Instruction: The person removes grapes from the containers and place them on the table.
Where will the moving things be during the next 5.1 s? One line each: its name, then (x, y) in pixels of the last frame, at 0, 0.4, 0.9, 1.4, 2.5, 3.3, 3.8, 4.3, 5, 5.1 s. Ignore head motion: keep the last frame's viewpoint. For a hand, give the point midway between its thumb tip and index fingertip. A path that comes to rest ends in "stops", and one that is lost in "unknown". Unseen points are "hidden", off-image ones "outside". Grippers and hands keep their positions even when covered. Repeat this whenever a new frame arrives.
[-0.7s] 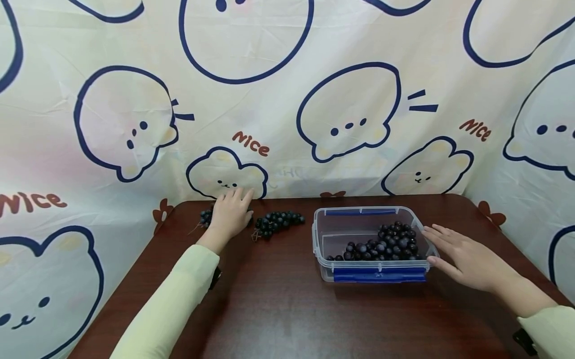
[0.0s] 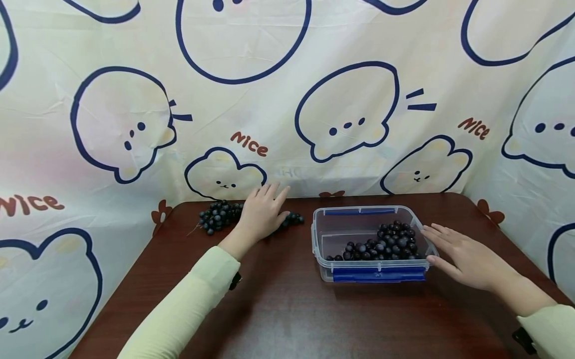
left hand: (284, 200) (308, 206) (332, 218) (340, 222) (361, 242) (363, 252) (361, 251) (358, 252) (353, 255) (352, 253)

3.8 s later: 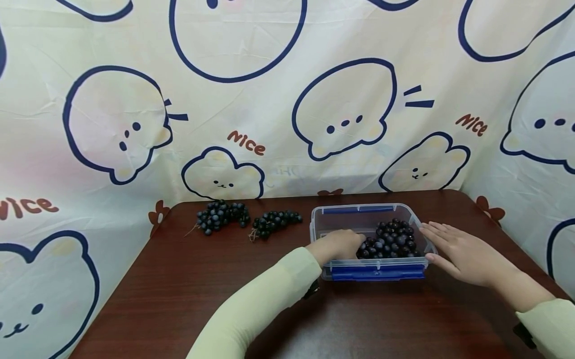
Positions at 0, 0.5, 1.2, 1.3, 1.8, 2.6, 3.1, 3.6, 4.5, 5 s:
large bunch of dark grapes: (364, 250) (363, 250) (363, 249) (363, 249) (362, 244) (357, 237) (355, 232) (355, 227) (352, 217) (345, 208)
left hand: (360, 250) (357, 250) (351, 253) (351, 252) (351, 240) (346, 228) (344, 221) (342, 217) (342, 207) (334, 199)

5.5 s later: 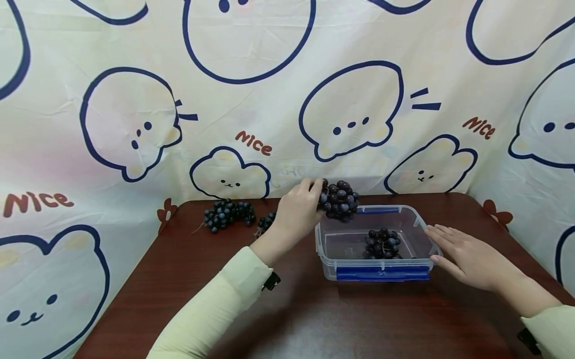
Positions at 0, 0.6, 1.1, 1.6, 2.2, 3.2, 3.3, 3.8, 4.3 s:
large bunch of dark grapes: (329, 204) (308, 207) (291, 211) (281, 222) (281, 237) (287, 255) (285, 256) (279, 256) (275, 255)
left hand: (317, 195) (296, 194) (277, 193) (266, 203) (265, 220) (269, 253) (268, 252) (261, 251) (259, 255)

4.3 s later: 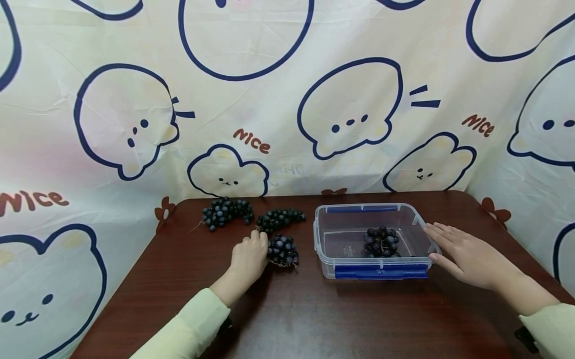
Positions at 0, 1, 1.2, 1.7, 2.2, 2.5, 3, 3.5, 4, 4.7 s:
left hand: (257, 254) (259, 255) (259, 254) (260, 255) (264, 252) (271, 247) (294, 229) (323, 223) (350, 228) (378, 233)

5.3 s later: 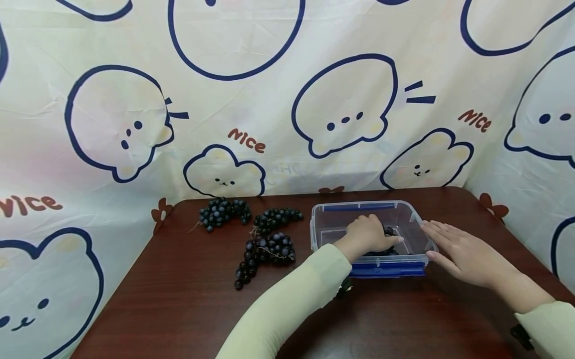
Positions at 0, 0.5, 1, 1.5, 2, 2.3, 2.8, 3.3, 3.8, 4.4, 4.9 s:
bunch of dark purple grapes: (386, 238) (386, 238) (386, 238) (387, 237) (388, 239) (389, 241) (389, 242) (388, 240) (379, 232) (369, 221) (365, 215)
left hand: (381, 229) (386, 235) (384, 243) (379, 241) (378, 240) (379, 240) (379, 238) (377, 236) (372, 224) (360, 210) (360, 197)

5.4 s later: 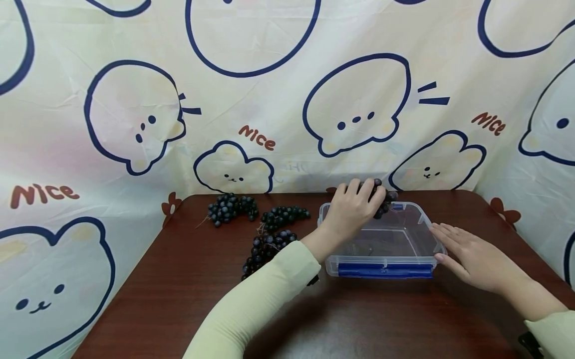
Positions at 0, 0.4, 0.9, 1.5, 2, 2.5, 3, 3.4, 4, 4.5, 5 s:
bunch of dark purple grapes: (376, 203) (376, 195) (348, 184) (297, 175) (262, 178) (239, 188) (217, 204) (206, 216) (212, 233) (215, 238) (219, 238)
left hand: (373, 191) (370, 181) (341, 169) (288, 162) (251, 165) (227, 175) (204, 189) (194, 203) (199, 223) (204, 230) (210, 230)

